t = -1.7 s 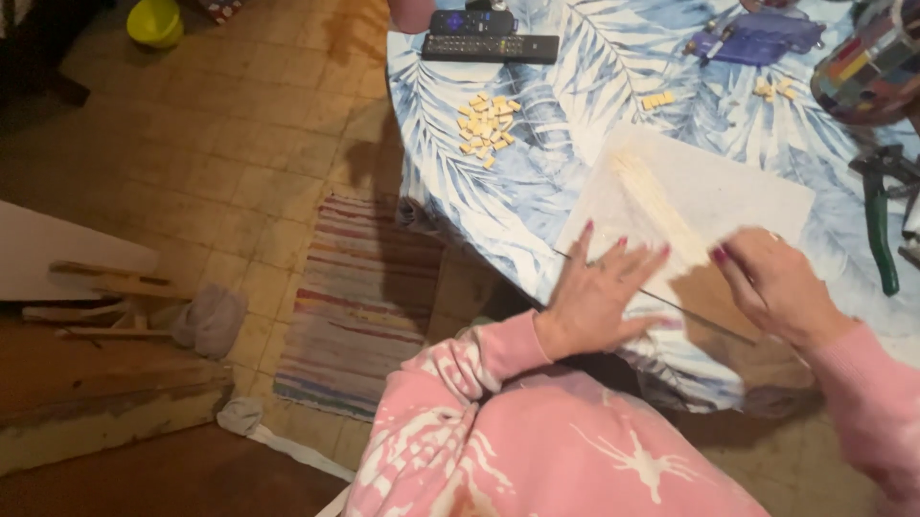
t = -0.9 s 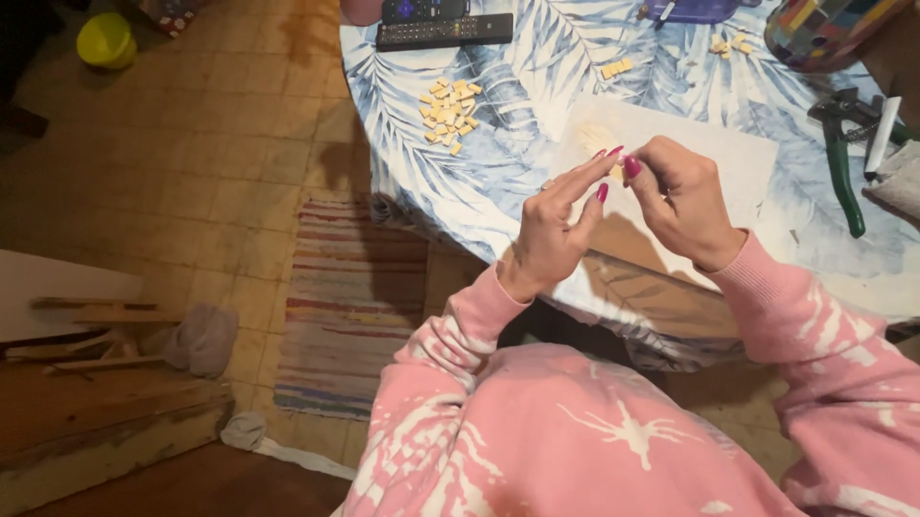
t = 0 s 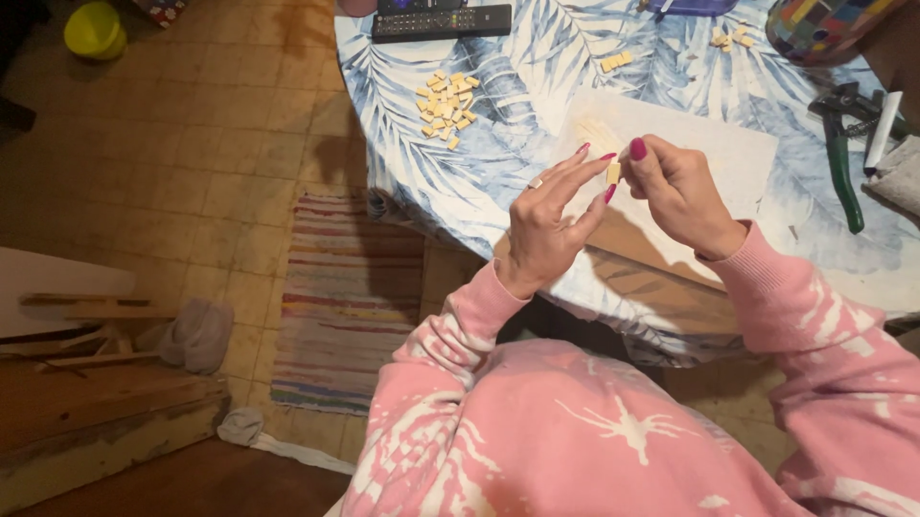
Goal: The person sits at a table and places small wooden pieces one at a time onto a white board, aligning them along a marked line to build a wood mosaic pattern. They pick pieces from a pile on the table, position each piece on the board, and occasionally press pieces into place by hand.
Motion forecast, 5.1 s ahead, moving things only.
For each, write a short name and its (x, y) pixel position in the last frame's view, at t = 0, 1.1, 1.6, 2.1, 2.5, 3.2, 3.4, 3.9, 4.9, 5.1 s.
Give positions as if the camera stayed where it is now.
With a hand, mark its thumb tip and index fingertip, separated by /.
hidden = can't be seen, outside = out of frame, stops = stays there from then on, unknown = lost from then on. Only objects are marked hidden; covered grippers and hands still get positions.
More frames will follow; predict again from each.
left hand: (600, 194)/(605, 159) (627, 320)/(633, 248) (629, 322)/(632, 246) stops
right hand: (633, 153)/(627, 174) (588, 156)/(603, 161) (667, 245)/(677, 247) (670, 247)/(681, 249) (594, 165)/(601, 162) (592, 163)/(603, 168) (618, 193)/(630, 195) (597, 169)/(603, 168) (657, 230)/(664, 230) (680, 253)/(697, 261)

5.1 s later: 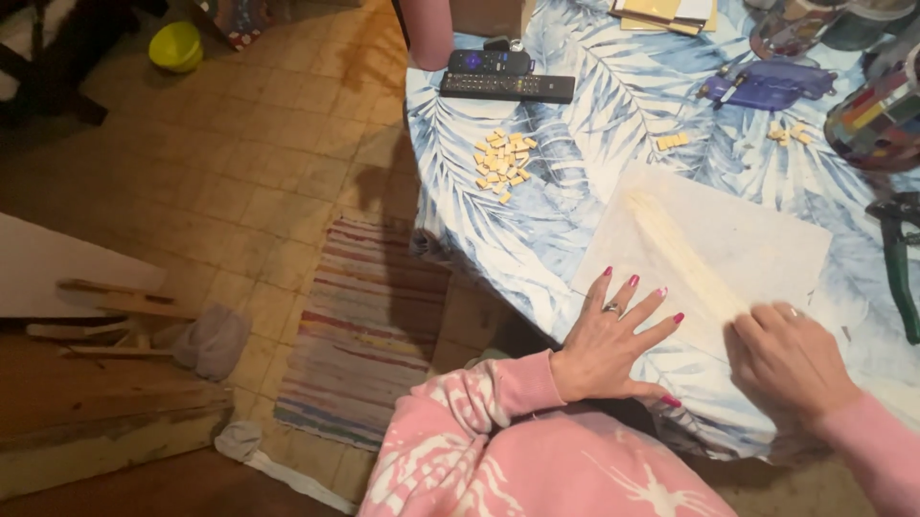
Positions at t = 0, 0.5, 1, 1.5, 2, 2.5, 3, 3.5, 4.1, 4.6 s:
small rectangular wooden piece: hidden hidden hidden hidden hidden (661, 259) (663, 260) (672, 267) (674, 274) hidden
left hand: (666, 401)/(679, 316) (664, 402)/(680, 317) (667, 402)/(681, 318) (666, 400)/(681, 317) (664, 400)/(679, 316) (675, 286)/(681, 228) (664, 273)/(674, 238) (660, 276)/(672, 246) (660, 287)/(673, 254) (677, 398)/(679, 319)
right hand: (728, 332)/(746, 343) (695, 303)/(707, 303) (638, 236)/(648, 239) (697, 296)/(708, 302) (738, 347)/(741, 343) (668, 256)/(664, 256) (674, 260)/(665, 263) (678, 261)/(671, 270) (677, 265)/(676, 282) (722, 330)/(729, 332)

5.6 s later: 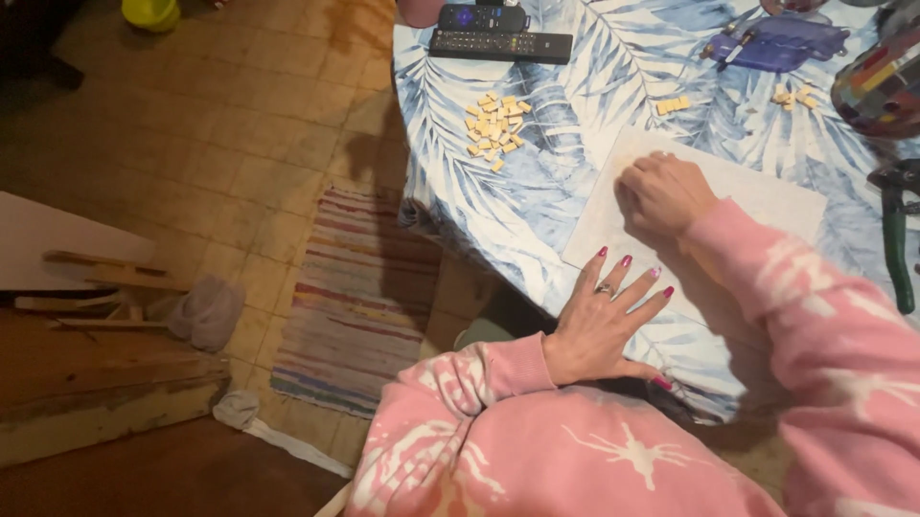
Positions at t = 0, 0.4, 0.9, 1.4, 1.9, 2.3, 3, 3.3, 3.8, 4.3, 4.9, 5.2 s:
right hand: (626, 193)/(631, 188) (719, 296)/(733, 301) (676, 263)/(685, 262) (618, 197)/(629, 199) (679, 257)/(687, 259) (698, 294)/(711, 293) (705, 294)/(713, 290) (723, 269)/(726, 269) (665, 180)/(672, 199) (721, 325)/(731, 323) (666, 247)/(675, 248) (688, 272)/(695, 273)

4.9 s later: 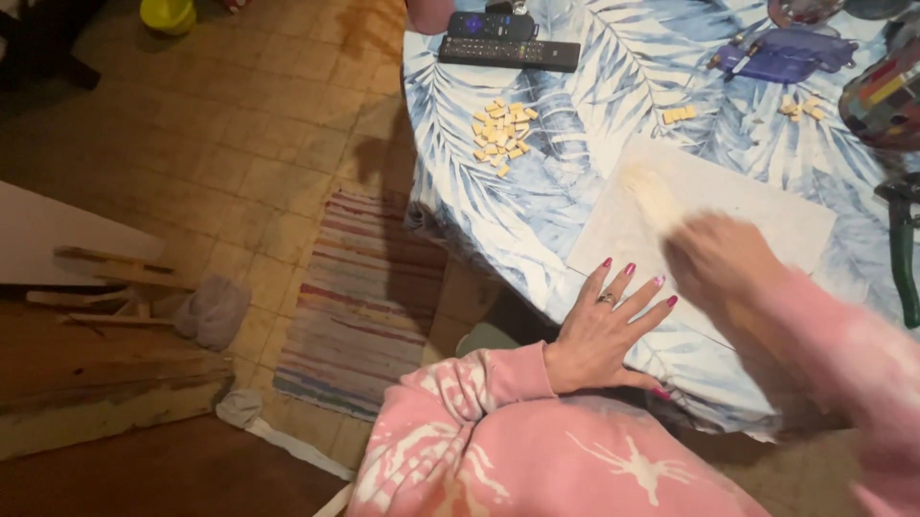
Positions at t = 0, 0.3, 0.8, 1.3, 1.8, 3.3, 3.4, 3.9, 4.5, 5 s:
left hand: (656, 389)/(670, 297) (657, 386)/(670, 295) (658, 391)/(666, 299) (660, 237)/(651, 170) (645, 213)/(647, 174) (658, 346)/(663, 284) (659, 347)/(663, 284) (666, 351)/(666, 284) (664, 350)/(666, 284) (657, 355)/(664, 286)
right hand: (673, 248)/(682, 249) (695, 271)/(703, 273) (727, 327)/(732, 320) (660, 198)/(647, 204) (651, 196)/(634, 209) (730, 303)/(743, 296) (733, 310)/(749, 307) (732, 306)/(749, 313) (730, 302)/(744, 306) (641, 202)/(654, 208)

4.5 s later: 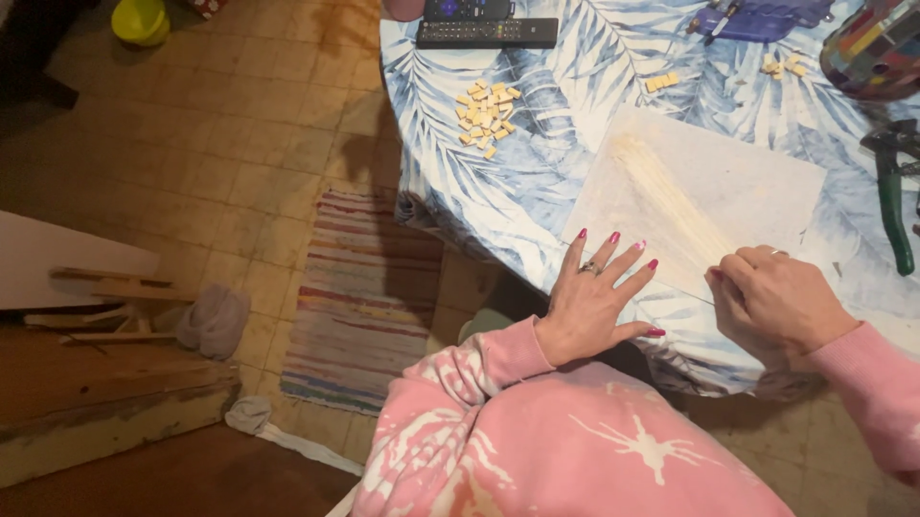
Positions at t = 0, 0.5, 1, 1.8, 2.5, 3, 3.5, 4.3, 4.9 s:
left hand: (653, 331)/(653, 264) (646, 335)/(651, 266) (659, 323)/(653, 254) (644, 217)/(658, 180) (642, 239)/(655, 192) (655, 323)/(660, 257) (656, 329)/(661, 260) (656, 334)/(661, 259) (659, 342)/(659, 260)
right hand: (717, 280)/(731, 283) (627, 182)/(640, 187) (721, 292)/(729, 286) (663, 197)/(646, 210) (664, 212)/(657, 215) (707, 267)/(721, 270) (640, 196)/(652, 200) (623, 178)/(636, 182) (683, 241)/(693, 241)

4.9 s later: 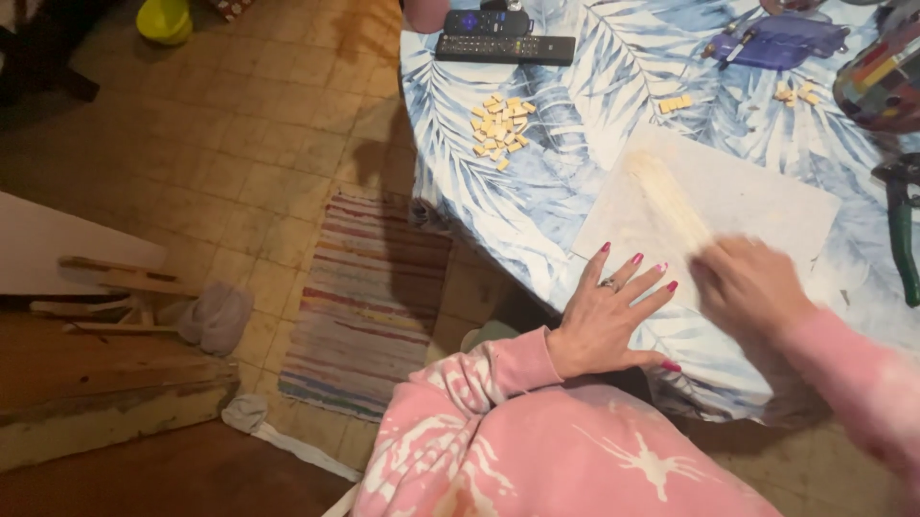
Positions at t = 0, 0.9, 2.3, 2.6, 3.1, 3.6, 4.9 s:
small rectangular wooden piece: hidden (671, 252) (673, 236) (671, 240) (669, 242) hidden (702, 293)
left hand: (667, 367)/(671, 284) (667, 264)/(678, 208) (648, 261)/(664, 218) (655, 256)/(673, 222) (658, 264)/(671, 224) (676, 353)/(685, 281) (686, 306)/(714, 271)
right hand: (695, 267)/(705, 267) (679, 240)/(674, 246) (689, 232)/(671, 240) (680, 237)/(677, 246) (685, 235)/(677, 249) (731, 315)/(753, 318) (714, 288)/(704, 289)

